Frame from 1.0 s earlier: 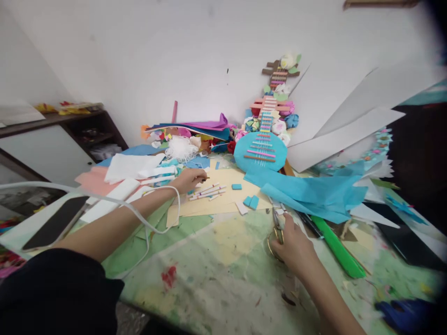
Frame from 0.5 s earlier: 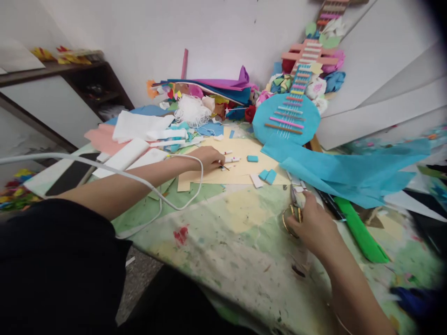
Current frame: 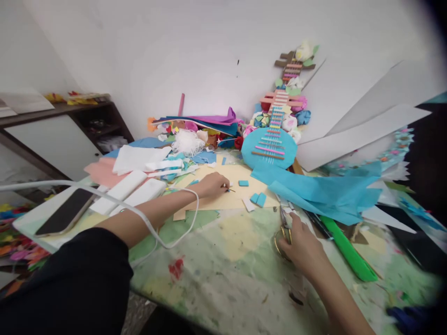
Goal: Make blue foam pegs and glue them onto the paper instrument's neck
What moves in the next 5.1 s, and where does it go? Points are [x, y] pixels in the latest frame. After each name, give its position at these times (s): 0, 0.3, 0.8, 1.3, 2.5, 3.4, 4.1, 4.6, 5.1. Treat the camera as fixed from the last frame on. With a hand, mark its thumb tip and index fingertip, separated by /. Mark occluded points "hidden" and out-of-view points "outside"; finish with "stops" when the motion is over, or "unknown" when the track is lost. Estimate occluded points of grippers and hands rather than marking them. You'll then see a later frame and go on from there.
gold-handled scissors: [284, 226] [283, 228] [282, 228] [282, 228] [301, 221] [344, 210] [373, 216] [394, 223] [436, 230]
small blue foam piece: [261, 199] [261, 199] [261, 199] [261, 199] [261, 199] [261, 199] [301, 239] [311, 242] hidden
white strip with yellow marks: [211, 185] [211, 185] [211, 185] [206, 182] [199, 181] [203, 174] stops
left hand: [225, 187]/[227, 189] [226, 189]/[225, 193] [177, 168]/[182, 159] [191, 179]/[195, 179] [194, 175]/[197, 173] [228, 194]/[222, 198] [302, 243]/[314, 227] [320, 260]/[327, 243] [276, 197]/[274, 200]
right hand: [284, 238]/[292, 215] [286, 236]/[292, 215] [286, 238]/[290, 217] [285, 237]/[289, 218] [300, 222]/[308, 210] [345, 209]/[339, 202] [390, 217]/[370, 201] [419, 222]/[391, 204] outside/[435, 213]

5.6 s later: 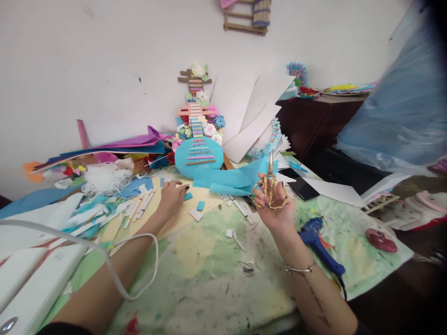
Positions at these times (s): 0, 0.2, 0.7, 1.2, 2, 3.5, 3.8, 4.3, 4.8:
gold-handled scissors: [270, 184] [267, 182] [264, 183] [252, 190] [244, 194] [243, 195] [249, 193] [262, 187] [265, 187]
left hand: [186, 187]/[189, 187] [187, 182]/[188, 184] [177, 181]/[183, 185] [241, 212]/[242, 213] [219, 187]/[218, 186] [235, 209]/[239, 210] [236, 205]/[238, 211] [179, 172]/[174, 176] [175, 180]/[173, 177]
right hand: [278, 180]/[265, 176] [278, 180]/[262, 178] [277, 180]/[258, 179] [263, 187]/[246, 183] [255, 191]/[239, 189] [248, 194]/[236, 189] [254, 190]/[243, 186] [270, 183]/[259, 179] [273, 184]/[262, 180]

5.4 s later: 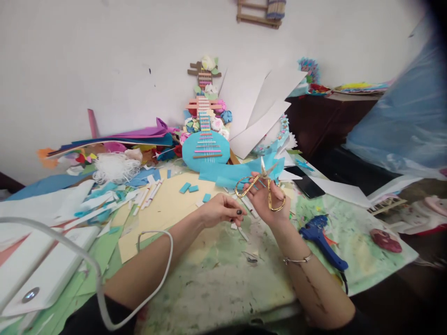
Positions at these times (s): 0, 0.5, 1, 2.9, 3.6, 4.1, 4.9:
gold-handled scissors: [263, 182] [281, 182] [275, 183] [271, 186] [234, 217] [262, 185] [328, 234]
left hand: [245, 216]/[245, 216] [185, 275]/[176, 262] [74, 316]/[80, 326] [53, 236]/[64, 204] [218, 173]/[216, 176] [206, 164]/[210, 172] [191, 164]/[219, 182]
right hand: [273, 180]/[261, 175] [282, 179]/[276, 173] [276, 180]/[270, 175] [272, 183]/[264, 180] [237, 227]/[235, 216] [260, 192]/[261, 187] [299, 243]/[318, 239]

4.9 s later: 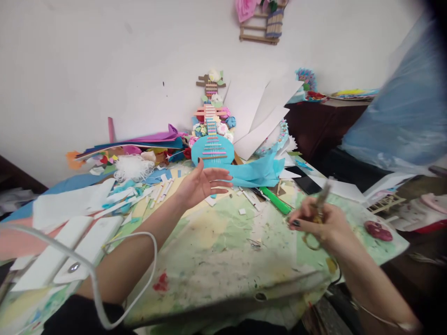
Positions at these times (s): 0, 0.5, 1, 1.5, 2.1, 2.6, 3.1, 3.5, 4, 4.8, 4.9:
gold-handled scissors: [317, 214] [310, 227] [304, 240] [298, 252] [273, 235] [269, 235] [266, 227] [258, 222] stops
blue tissue paper sheet: [251, 173] [252, 173] [239, 190] [236, 191] [236, 192] [237, 191] [233, 194] stops
left hand: [205, 159]/[227, 174] [229, 182]/[231, 175] [232, 226]/[240, 226] [239, 226]/[239, 217] [239, 229]/[236, 226] [240, 222]/[242, 223] [239, 216]/[241, 213] [237, 220]/[239, 219] [249, 231]/[249, 224] [241, 225]/[241, 224] [241, 225]/[241, 223]

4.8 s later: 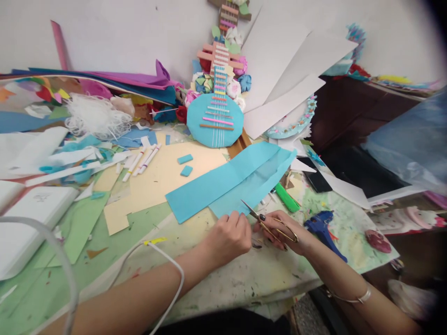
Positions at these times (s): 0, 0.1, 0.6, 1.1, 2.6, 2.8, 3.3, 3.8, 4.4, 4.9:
gold-handled scissors: [268, 224] [267, 223] [269, 223] [269, 223] [266, 219] [265, 219] [264, 218] [262, 219] stops
right hand: [259, 217]/[258, 233] [259, 216]/[258, 232] [261, 216]/[259, 232] [259, 216]/[258, 230] [256, 213]/[257, 227] [254, 215]/[259, 227] [255, 212]/[258, 226] [251, 218]/[266, 225] stops

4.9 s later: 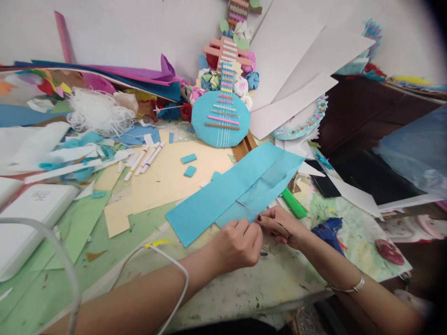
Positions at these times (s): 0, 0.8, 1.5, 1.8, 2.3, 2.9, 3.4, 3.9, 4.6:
gold-handled scissors: [265, 221] [273, 230] [309, 187] [296, 186] [301, 189] stops
blue tissue paper sheet: [238, 190] [248, 189] [243, 189] [242, 191] [251, 190] [207, 188] [238, 226] [245, 250] [241, 232]
green utility knife: [293, 204] [293, 204] [293, 204] [293, 204] [308, 199] [357, 258] outside outside outside
left hand: [256, 232]/[257, 231] [225, 192]/[225, 194] [216, 201]/[209, 181] [220, 201]/[207, 200] [230, 190]/[220, 189] [181, 206]/[171, 203] [230, 277]/[225, 265] [232, 311]/[219, 299] [245, 290]/[242, 259]
right hand: [255, 222]/[271, 230] [266, 233]/[262, 239] [313, 194]/[318, 193] [301, 198]/[303, 195] [312, 210]/[314, 206] [362, 279]/[354, 247] outside outside outside

